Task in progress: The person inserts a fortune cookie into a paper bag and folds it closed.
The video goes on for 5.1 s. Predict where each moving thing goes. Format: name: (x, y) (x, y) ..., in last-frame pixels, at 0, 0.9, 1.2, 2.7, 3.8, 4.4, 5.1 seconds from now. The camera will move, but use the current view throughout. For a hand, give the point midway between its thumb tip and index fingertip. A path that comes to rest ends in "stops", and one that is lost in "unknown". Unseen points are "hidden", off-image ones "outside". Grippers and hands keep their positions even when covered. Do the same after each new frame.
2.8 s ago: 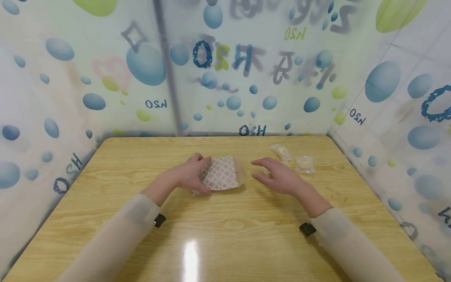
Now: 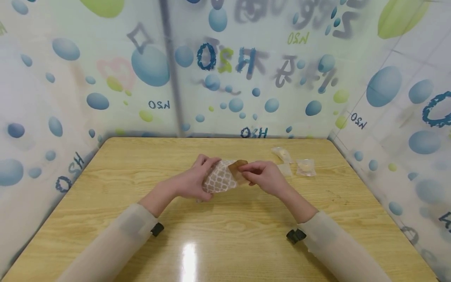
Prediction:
right hand: (238, 172) (235, 162) (234, 163) (240, 173) (302, 155) (304, 163) (301, 162)

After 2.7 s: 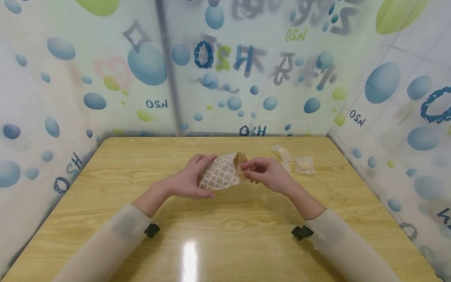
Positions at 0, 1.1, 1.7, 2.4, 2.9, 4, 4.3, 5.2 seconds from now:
wrapped fortune cookie: (304, 164) (304, 164) (304, 164) (304, 162) (285, 160) (245, 165) (242, 166) (236, 166)
right hand: (239, 171) (301, 153) (303, 161) (300, 160) (279, 158) (245, 162) stops

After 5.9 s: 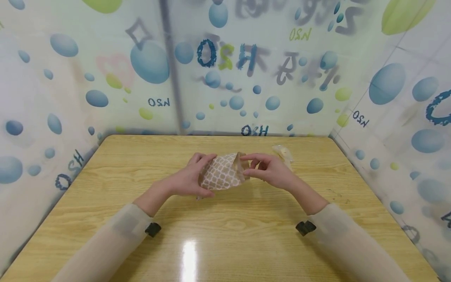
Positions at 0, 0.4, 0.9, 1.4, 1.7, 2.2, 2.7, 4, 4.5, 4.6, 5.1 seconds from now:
wrapped fortune cookie: (276, 171) (276, 171) (276, 171) (276, 171) (277, 174) (277, 176) (269, 168) (247, 164) (244, 165) (242, 165) (239, 165)
right hand: (240, 166) (257, 160) (276, 162) (276, 168) (274, 173) (272, 177) (266, 166) (247, 162) (241, 165) (239, 166) (245, 162)

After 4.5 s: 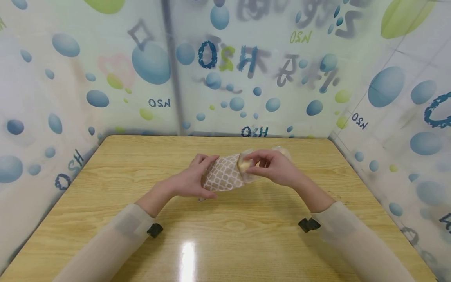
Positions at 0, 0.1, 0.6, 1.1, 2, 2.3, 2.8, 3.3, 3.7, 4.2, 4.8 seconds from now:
wrapped fortune cookie: (283, 151) (283, 151) (283, 151) (283, 151) (283, 151) (283, 151) (283, 151) (283, 151) (282, 155) (282, 159) (279, 170)
right hand: (242, 166) (240, 167) (246, 163) (243, 168) (240, 169) (251, 163) (279, 153) (283, 150) (279, 153) (278, 159) (271, 167)

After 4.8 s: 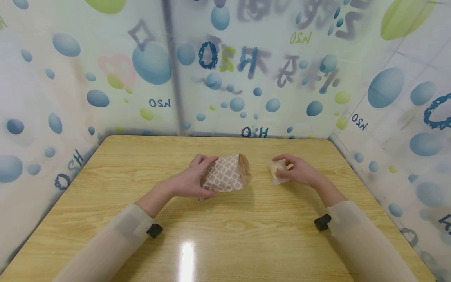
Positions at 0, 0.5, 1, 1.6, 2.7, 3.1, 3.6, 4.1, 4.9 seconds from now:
patterned brown paper bag: (224, 173) (224, 173) (225, 173) (226, 175) (226, 173) (228, 173) (228, 174) (228, 174) (228, 159)
wrapped fortune cookie: (279, 171) (272, 166) (258, 168) (250, 168) (246, 169) (246, 170) hidden hidden hidden
right hand: (271, 167) (267, 161) (257, 163) (248, 163) (252, 163) (248, 166) (243, 170) (242, 169) (244, 157)

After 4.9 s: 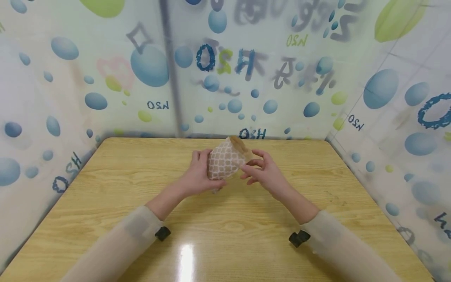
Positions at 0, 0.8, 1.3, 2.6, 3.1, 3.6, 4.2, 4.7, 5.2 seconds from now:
patterned brown paper bag: (226, 161) (235, 170) (233, 172) (233, 172) (231, 178) (230, 175) (230, 175) (230, 179) (230, 181)
right hand: (242, 158) (241, 165) (241, 166) (243, 162) (240, 167) stops

